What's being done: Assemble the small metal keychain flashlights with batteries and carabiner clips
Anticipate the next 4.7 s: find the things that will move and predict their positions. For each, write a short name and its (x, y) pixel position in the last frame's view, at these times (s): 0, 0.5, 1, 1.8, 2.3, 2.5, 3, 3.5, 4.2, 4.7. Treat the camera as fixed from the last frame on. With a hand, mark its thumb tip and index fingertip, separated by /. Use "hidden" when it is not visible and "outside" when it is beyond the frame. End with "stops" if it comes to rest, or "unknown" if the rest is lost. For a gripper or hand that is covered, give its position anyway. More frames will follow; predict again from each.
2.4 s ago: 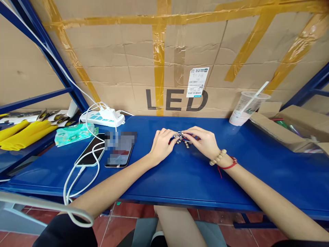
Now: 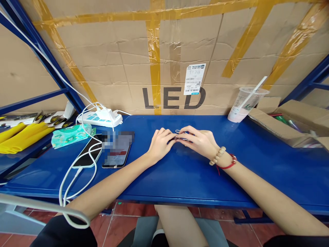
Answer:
right hand: (180, 139)/(178, 137) (179, 139)/(178, 138) (179, 139)/(177, 138) (183, 146)/(185, 145) (180, 147)/(180, 146) (180, 147)/(180, 145) (181, 139)/(181, 139) (182, 137)/(178, 135) (181, 137)/(178, 137) (179, 141)/(179, 138)

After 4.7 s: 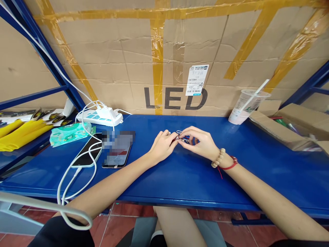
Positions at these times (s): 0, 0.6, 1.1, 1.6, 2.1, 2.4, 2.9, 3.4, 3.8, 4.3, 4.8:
left hand: (178, 139)/(177, 141) (180, 139)/(175, 144) (182, 144)/(176, 149) (181, 143)/(177, 145) (180, 141)/(177, 145) (177, 140)/(177, 144) (177, 141)/(177, 143) (177, 139)/(177, 141) (179, 138)/(175, 144) stops
right hand: (181, 142)/(181, 138) (184, 143)/(187, 144) (183, 143)/(183, 145) (180, 145)/(180, 146) (182, 138)/(179, 138) (180, 140)/(178, 140) (179, 139)/(177, 139) (180, 140)/(177, 139) (186, 138)/(190, 139) (188, 139)/(187, 141) (179, 143)/(180, 144)

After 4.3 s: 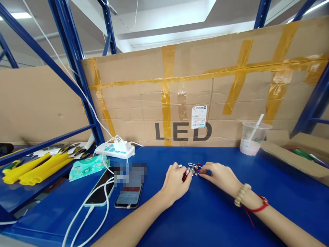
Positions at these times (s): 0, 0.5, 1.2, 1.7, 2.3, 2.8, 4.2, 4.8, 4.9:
red metal mini flashlight: (185, 176) (185, 176) (185, 169) (191, 171) (194, 175) (195, 178) (194, 174) (195, 172) (194, 171)
left hand: (190, 172)/(186, 180) (190, 173)/(188, 180) (188, 168)/(187, 170) (193, 173)/(196, 175) (194, 177)/(197, 178) (195, 180)/(199, 182) (194, 176)/(198, 176) (193, 174)/(199, 173) (192, 173)/(198, 172)
right hand: (202, 173)/(201, 175) (193, 178)/(194, 179) (194, 171)/(193, 174) (197, 172)/(196, 172) (197, 175)/(201, 176) (198, 177)/(200, 182) (197, 175)/(202, 184) (198, 175)/(201, 175) (199, 174)/(199, 170)

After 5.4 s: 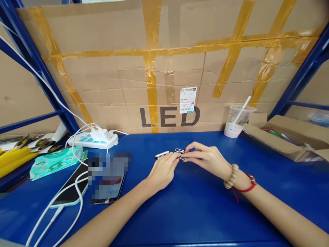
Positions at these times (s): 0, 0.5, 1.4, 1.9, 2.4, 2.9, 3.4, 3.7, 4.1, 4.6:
left hand: (178, 159)/(183, 159) (179, 161)/(184, 160) (180, 161)/(185, 159) (180, 162)/(185, 160) (180, 162)/(185, 160) (179, 162)/(183, 161) (181, 165)/(185, 160) (182, 167)/(183, 166) (179, 166)/(181, 167) (180, 164)/(181, 166)
right hand: (186, 159)/(182, 157) (189, 158)/(186, 158) (188, 159)/(187, 158) (187, 161)/(186, 158) (188, 159)/(185, 158) (185, 161)/(184, 159) (184, 163)/(185, 161) (182, 162)/(186, 164) (182, 163)/(184, 169) (181, 161)/(188, 172)

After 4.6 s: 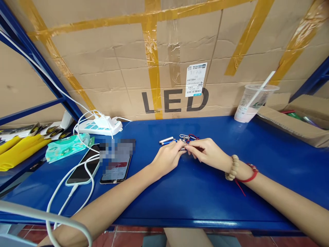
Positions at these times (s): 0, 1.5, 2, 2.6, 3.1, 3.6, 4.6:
left hand: (184, 150)/(186, 151) (184, 151)/(187, 150) (184, 151)/(187, 151) (184, 152)/(187, 151) (184, 152)/(188, 151) (184, 152)/(187, 151) (183, 144)/(184, 144)
right hand: (186, 146)/(192, 157) (185, 148)/(193, 156) (185, 150)/(194, 158) (185, 150)/(195, 158) (185, 150)/(195, 158) (185, 150)/(194, 158) (188, 142)/(187, 144)

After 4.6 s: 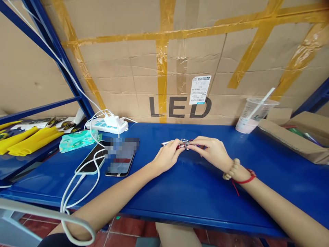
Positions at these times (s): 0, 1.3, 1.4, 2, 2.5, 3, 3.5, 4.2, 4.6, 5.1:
red metal mini flashlight: (180, 146) hidden hidden (170, 151) stops
small silver button battery stack: (187, 148) (181, 153) (182, 153) (177, 155) (178, 147) stops
left hand: (183, 147)/(184, 147) (188, 140)/(192, 143) (188, 137)/(192, 140) unknown
right hand: (189, 145)/(187, 147) (183, 154)/(180, 155) (184, 154)/(180, 155) (179, 155)/(177, 158) (180, 149)/(178, 151) (179, 150)/(177, 152) stops

